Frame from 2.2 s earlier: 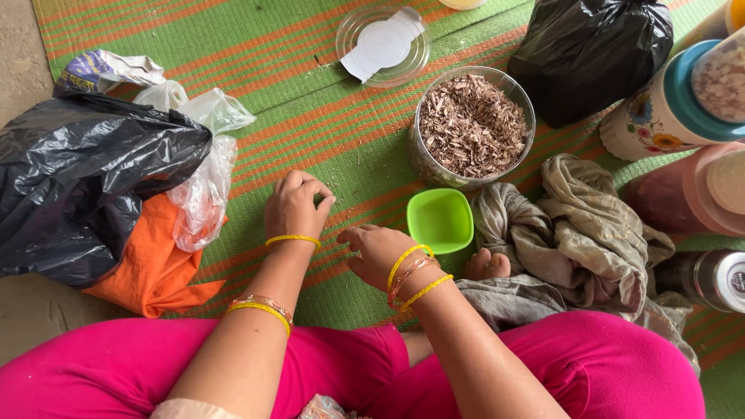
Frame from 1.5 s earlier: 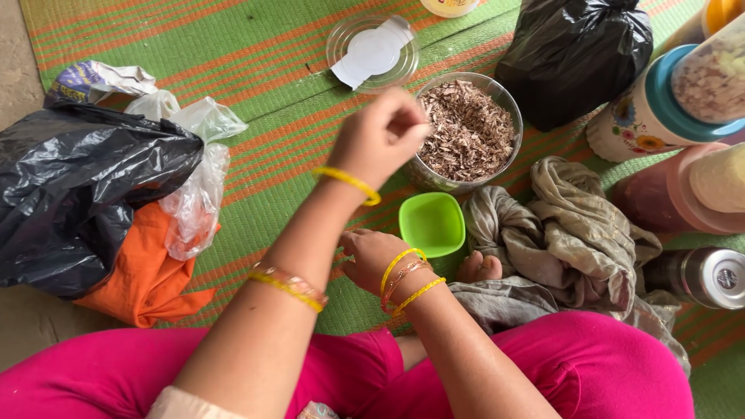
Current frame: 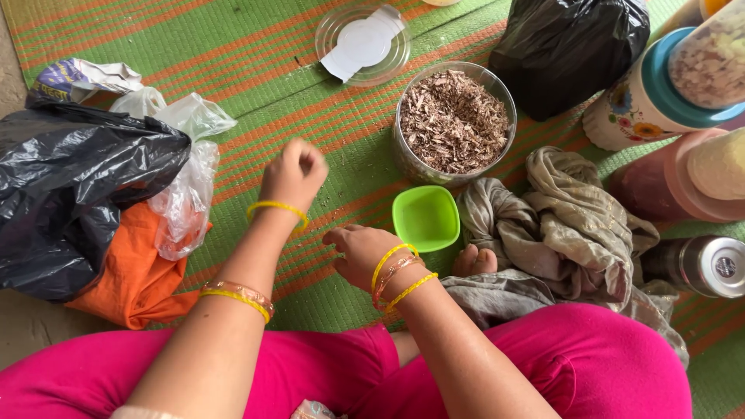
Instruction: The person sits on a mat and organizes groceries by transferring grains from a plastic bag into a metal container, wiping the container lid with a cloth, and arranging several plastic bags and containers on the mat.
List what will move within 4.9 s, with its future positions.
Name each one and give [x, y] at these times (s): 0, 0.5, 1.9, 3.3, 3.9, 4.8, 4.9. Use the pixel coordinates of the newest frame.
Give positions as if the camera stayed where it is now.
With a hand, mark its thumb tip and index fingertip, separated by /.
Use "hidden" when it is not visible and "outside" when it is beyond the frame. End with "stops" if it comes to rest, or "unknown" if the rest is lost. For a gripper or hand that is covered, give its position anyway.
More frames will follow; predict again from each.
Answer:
clear round lid with black and gold label: [363, 43] [363, 43] [274, 140] [244, 181] [291, 362] [336, 375] [352, 374]
small green plastic cup: [426, 218] [426, 218] [417, 218] [259, 283] stops
grey cloth: [560, 233] [560, 233] [560, 233] [520, 232] [424, 292] [439, 305] [466, 288]
left hand: [323, 160]/[314, 161] [386, 116]/[385, 70] [286, 192]/[277, 179] [275, 199]/[258, 199] [302, 296]/[317, 259] [349, 317]/[362, 266] [365, 313]/[376, 255]
right hand: [338, 262]/[326, 241] [338, 265]/[329, 241] [380, 233]/[396, 232] [562, 198]/[603, 180] [273, 277]/[272, 248] [281, 303]/[298, 261] [363, 216]/[381, 196]

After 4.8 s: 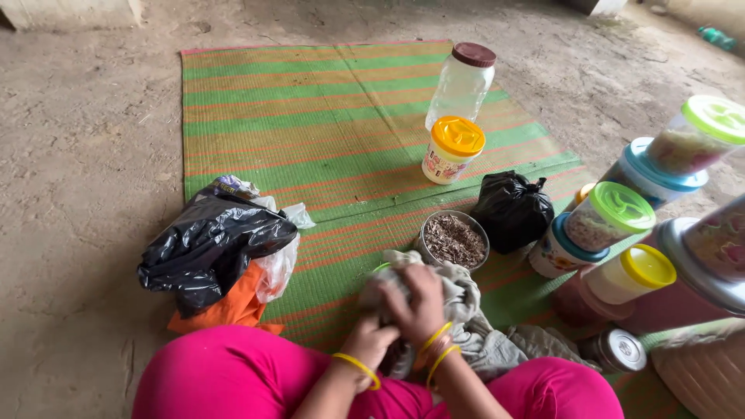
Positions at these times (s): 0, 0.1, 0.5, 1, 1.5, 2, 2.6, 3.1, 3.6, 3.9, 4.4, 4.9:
clear round lid with black and gold label: [397, 354] [407, 354] [458, 347] [411, 300] [406, 286] [415, 287] [399, 277] [383, 291] [395, 276] [381, 267] [407, 288] [398, 279]
grey cloth: [459, 312] [469, 316] [504, 284] [465, 262] [479, 292] [458, 324] [482, 307] [434, 305] [468, 299] [456, 297] [479, 309] [478, 313]
left hand: [399, 328]/[406, 300] [410, 326]/[416, 292] [455, 296]/[455, 270] [411, 296]/[422, 289] [402, 304]/[412, 276] [393, 306]/[400, 278] [367, 272]/[392, 264] [369, 278]/[352, 270] [357, 268]/[391, 260] [348, 270]/[382, 270] [398, 290]/[402, 265] [390, 288]/[389, 255]
right hand: [378, 295]/[388, 275] [419, 259]/[424, 255] [439, 246]/[446, 239] [416, 228]/[425, 221] [423, 250]/[432, 237] [466, 248]/[468, 246] [429, 261]/[440, 255] [426, 271]/[414, 261] [415, 286]/[427, 263] [383, 322]/[375, 286] [431, 272]/[434, 250] [428, 273]/[431, 249]

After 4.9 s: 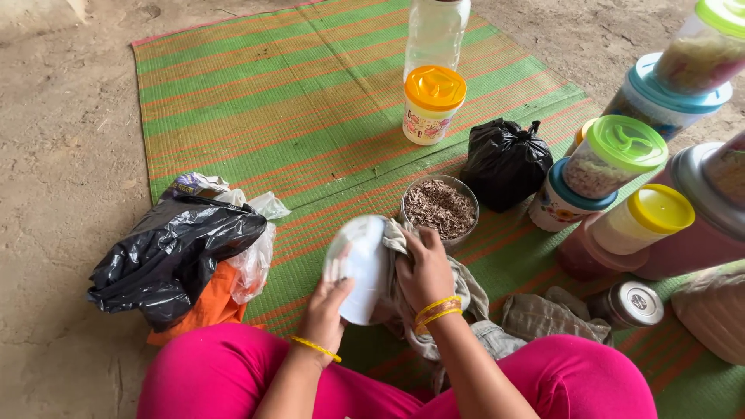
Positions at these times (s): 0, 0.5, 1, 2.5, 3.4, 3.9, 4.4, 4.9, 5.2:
clear round lid with black and gold label: [362, 270] [340, 258] [323, 261] [443, 219] [440, 253] [441, 247] stops
clear round container of brown flakes: [439, 209] [439, 209] [439, 209] [439, 209] [441, 249] [442, 239] [440, 241] stops
grey cloth: [459, 293] [420, 288] [451, 288] stops
left hand: [352, 281]/[350, 244] [310, 264]/[320, 249] [296, 264]/[302, 250] [417, 216]/[401, 198] [411, 248]/[400, 241] [426, 215]/[422, 209] [428, 213]/[425, 211] [425, 214]/[424, 211] [411, 229]/[403, 220]
right hand: [398, 257]/[399, 230] [344, 328]/[330, 302] [396, 287]/[388, 256] [471, 216]/[478, 213] [457, 215]/[466, 227] [447, 210]/[447, 215] [442, 208]/[443, 200] [441, 208]/[440, 208] [451, 208]/[451, 207]

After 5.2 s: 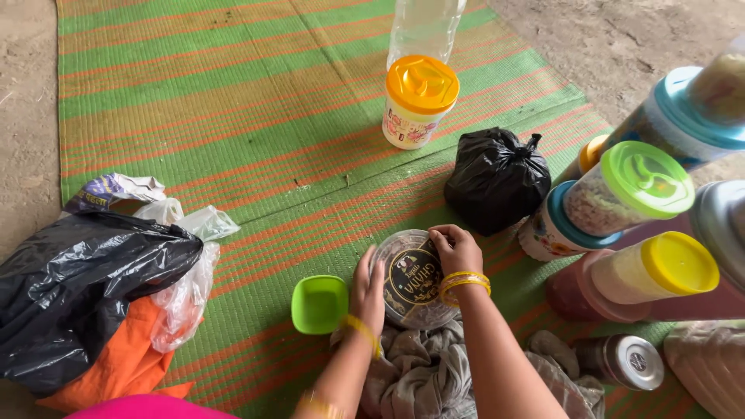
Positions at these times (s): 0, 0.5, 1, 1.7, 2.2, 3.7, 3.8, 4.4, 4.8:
clear round lid with black and gold label: [417, 278] [414, 300] [438, 287] [517, 275] stops
clear round container of brown flakes: [414, 285] [414, 305] [437, 293] [505, 278] stops
small green plastic cup: [319, 304] [319, 304] [319, 304] [329, 291] [205, 297] stops
small black plastic bag of groceries: [498, 179] [498, 179] [498, 179] [502, 177] [490, 178] [341, 293] [340, 292] [339, 284] [342, 283]
left hand: [380, 261]/[372, 245] [398, 356]/[355, 287] [431, 346]/[380, 278] [375, 312]/[366, 266] [285, 285]/[254, 229] [303, 324]/[320, 290] [306, 324]/[322, 290] [320, 316]/[328, 299] [328, 316]/[329, 302]
right hand: [430, 233]/[431, 232] [470, 284]/[476, 288] [483, 287]/[493, 286] [494, 193]/[506, 178] [460, 210]/[468, 207] [328, 337]/[333, 316] [327, 334]/[338, 319] [342, 301]/[350, 292] [341, 311]/[349, 300]

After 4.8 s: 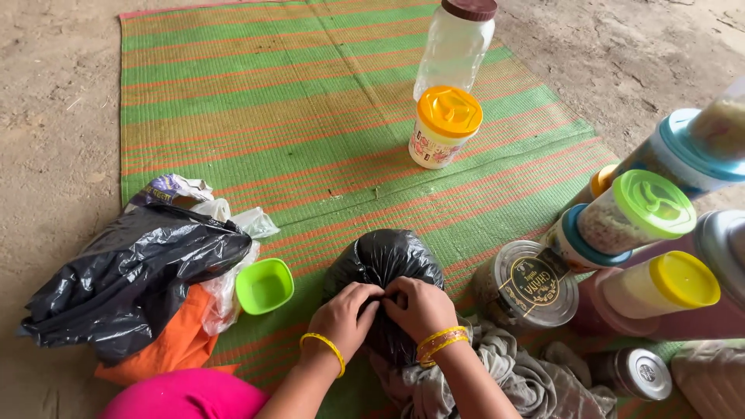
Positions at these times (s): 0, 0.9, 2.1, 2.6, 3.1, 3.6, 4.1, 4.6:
left hand: [377, 304]/[377, 292] [377, 303]/[370, 293] [372, 297]/[369, 291] [371, 293]/[367, 288] [369, 290]/[364, 284] [361, 286]/[355, 280] [369, 295]/[366, 288] [365, 288]/[361, 274]
right hand: [385, 303]/[392, 294] [383, 306]/[387, 297] [386, 307]/[391, 296] [385, 310]/[388, 297] [388, 311]/[390, 301] [405, 315]/[398, 318] [392, 298]/[398, 271] [401, 303]/[408, 287]

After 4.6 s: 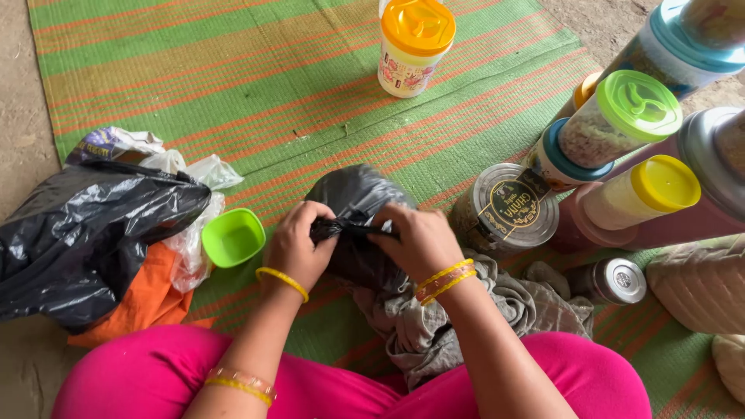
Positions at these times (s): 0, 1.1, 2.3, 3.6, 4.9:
small black plastic bag of groceries: [361, 219] [350, 246] [360, 242] [353, 244] [348, 241]
left hand: [335, 231]/[329, 217] [268, 246]/[275, 230] [312, 250]/[321, 198] [295, 177]/[294, 187] [287, 267]/[289, 255]
right hand: [374, 243]/[380, 226] [472, 264]/[459, 261] [371, 251]/[402, 210] [373, 240]/[383, 192] [380, 235]/[411, 191]

